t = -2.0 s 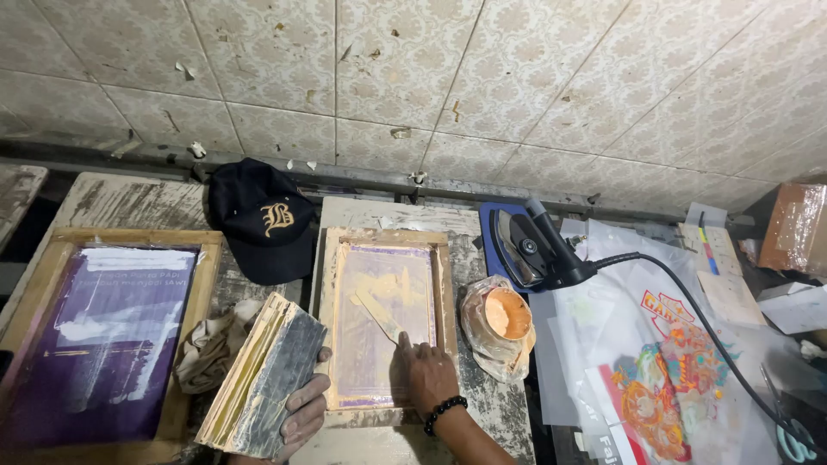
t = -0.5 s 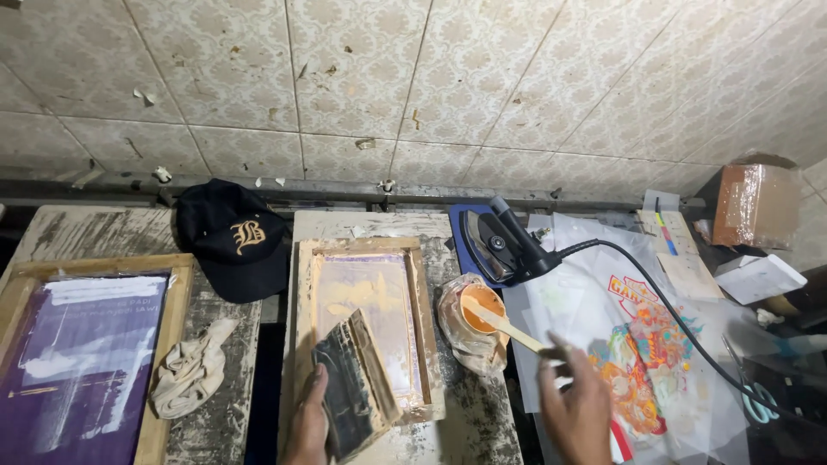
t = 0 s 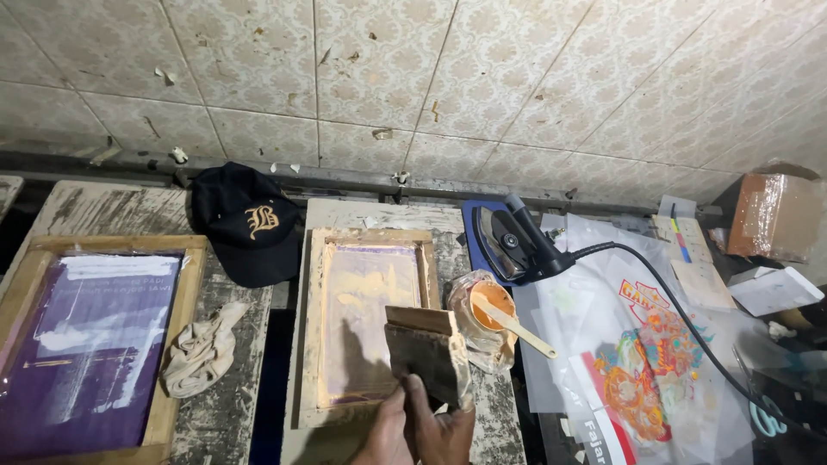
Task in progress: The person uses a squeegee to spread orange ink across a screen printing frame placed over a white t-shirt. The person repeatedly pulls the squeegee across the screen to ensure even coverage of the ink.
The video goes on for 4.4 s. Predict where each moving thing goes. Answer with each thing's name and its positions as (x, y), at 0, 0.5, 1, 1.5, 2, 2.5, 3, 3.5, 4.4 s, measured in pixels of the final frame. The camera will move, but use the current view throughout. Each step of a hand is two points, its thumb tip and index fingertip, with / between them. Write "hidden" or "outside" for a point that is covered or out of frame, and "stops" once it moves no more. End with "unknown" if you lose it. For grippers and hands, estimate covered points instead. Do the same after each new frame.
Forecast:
wooden squeegee: (426, 358) (388, 259) (379, 276) (375, 315) (378, 320) (370, 298) (380, 313) (374, 283) (380, 281)
left hand: (410, 390)/(419, 386) (324, 400)/(310, 376) (329, 405)/(316, 380) stops
right hand: (410, 381)/(419, 366) (398, 279)/(400, 270) (393, 290)/(377, 270) (380, 323)/(372, 311) (380, 336)/(370, 308) (367, 286)/(372, 301) (381, 329)/(372, 299) (374, 287)/(376, 289) (384, 282)/(383, 285)

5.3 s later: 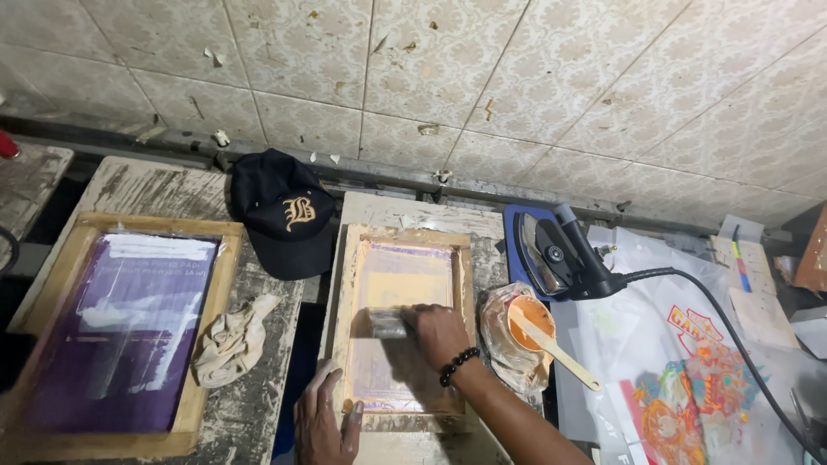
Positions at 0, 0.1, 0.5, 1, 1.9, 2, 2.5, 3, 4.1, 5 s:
wooden squeegee: (406, 323) (410, 288) (405, 287) (411, 301) (407, 318) (408, 321) (413, 309) (410, 260) (411, 309) (410, 321)
right hand: (410, 317)/(403, 309) (418, 289)/(411, 288) (404, 281)/(409, 286) (413, 321)/(406, 290) (406, 319)/(407, 313) (413, 317)/(409, 312) (415, 309)/(409, 308) (410, 248)/(419, 277) (412, 310)/(407, 303) (404, 340)/(404, 307)

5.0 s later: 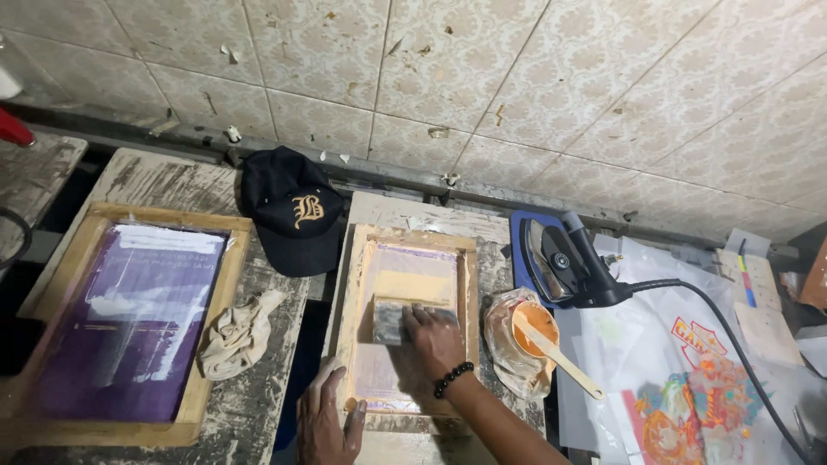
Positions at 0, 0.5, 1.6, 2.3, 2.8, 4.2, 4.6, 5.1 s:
wooden squeegee: (412, 322) (411, 284) (412, 289) (410, 328) (407, 314) (413, 289) (420, 289) (412, 328)
right hand: (406, 341)/(407, 308) (413, 281)/(414, 293) (414, 286)/(414, 292) (411, 319)/(410, 323) (412, 307)/(411, 315) (415, 302)/(413, 290) (419, 289)/(422, 294) (415, 321)/(415, 324)

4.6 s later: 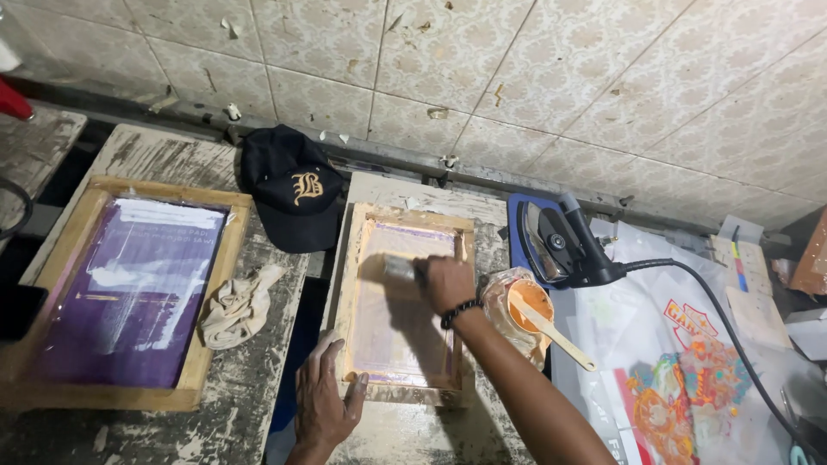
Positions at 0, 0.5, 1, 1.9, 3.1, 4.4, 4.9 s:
wooden squeegee: (417, 270) (410, 308) (410, 300) (412, 282) (406, 300) (413, 282) (405, 313)
right hand: (416, 270)/(420, 276) (413, 301)/(413, 305) (413, 293)/(411, 294) (411, 290)/(408, 285) (411, 314)/(404, 290) (417, 279)/(414, 283) (412, 308)/(418, 317)

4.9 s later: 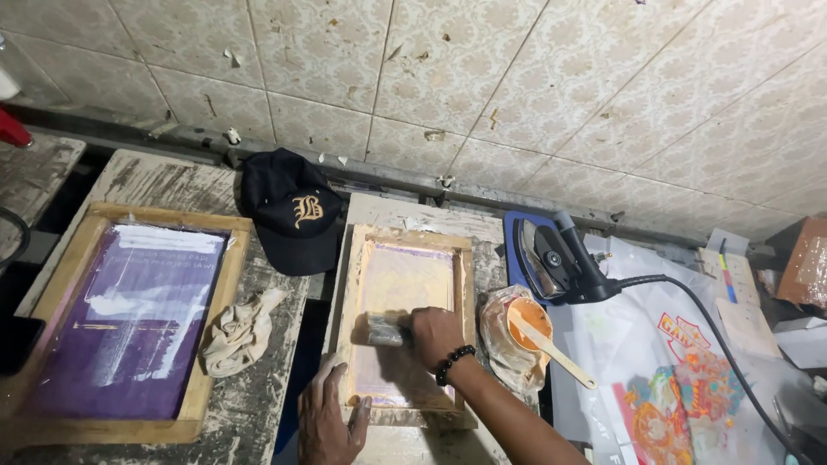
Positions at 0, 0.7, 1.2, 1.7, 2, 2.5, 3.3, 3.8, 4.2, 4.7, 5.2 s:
wooden squeegee: (404, 332) (414, 280) (411, 319) (410, 317) (405, 276) (410, 290) (403, 311) (404, 318) (409, 265) (412, 294) (415, 278)
right hand: (412, 327)/(418, 336) (414, 277)/(419, 290) (415, 315)/(416, 319) (410, 306)/(409, 312) (408, 277)/(413, 284) (413, 308)/(410, 294) (403, 309)/(411, 312) (408, 328)/(400, 315) (408, 269)/(414, 275) (410, 303)/(413, 303) (415, 281)/(419, 289)

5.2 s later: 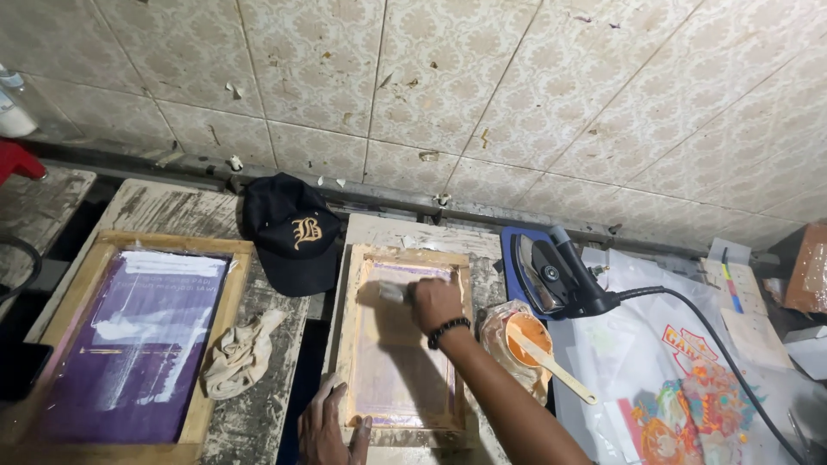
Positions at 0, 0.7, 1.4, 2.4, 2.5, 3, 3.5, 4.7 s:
wooden squeegee: (412, 293) (407, 296) (406, 282) (410, 297) (407, 276) (402, 348) (406, 338) (412, 310)
right hand: (412, 297)/(416, 304) (406, 317)/(412, 312) (414, 283)/(416, 291) (411, 304)/(415, 308) (406, 285)/(413, 290) (407, 350)/(418, 357) (408, 332)/(415, 343) (411, 312)/(419, 321)

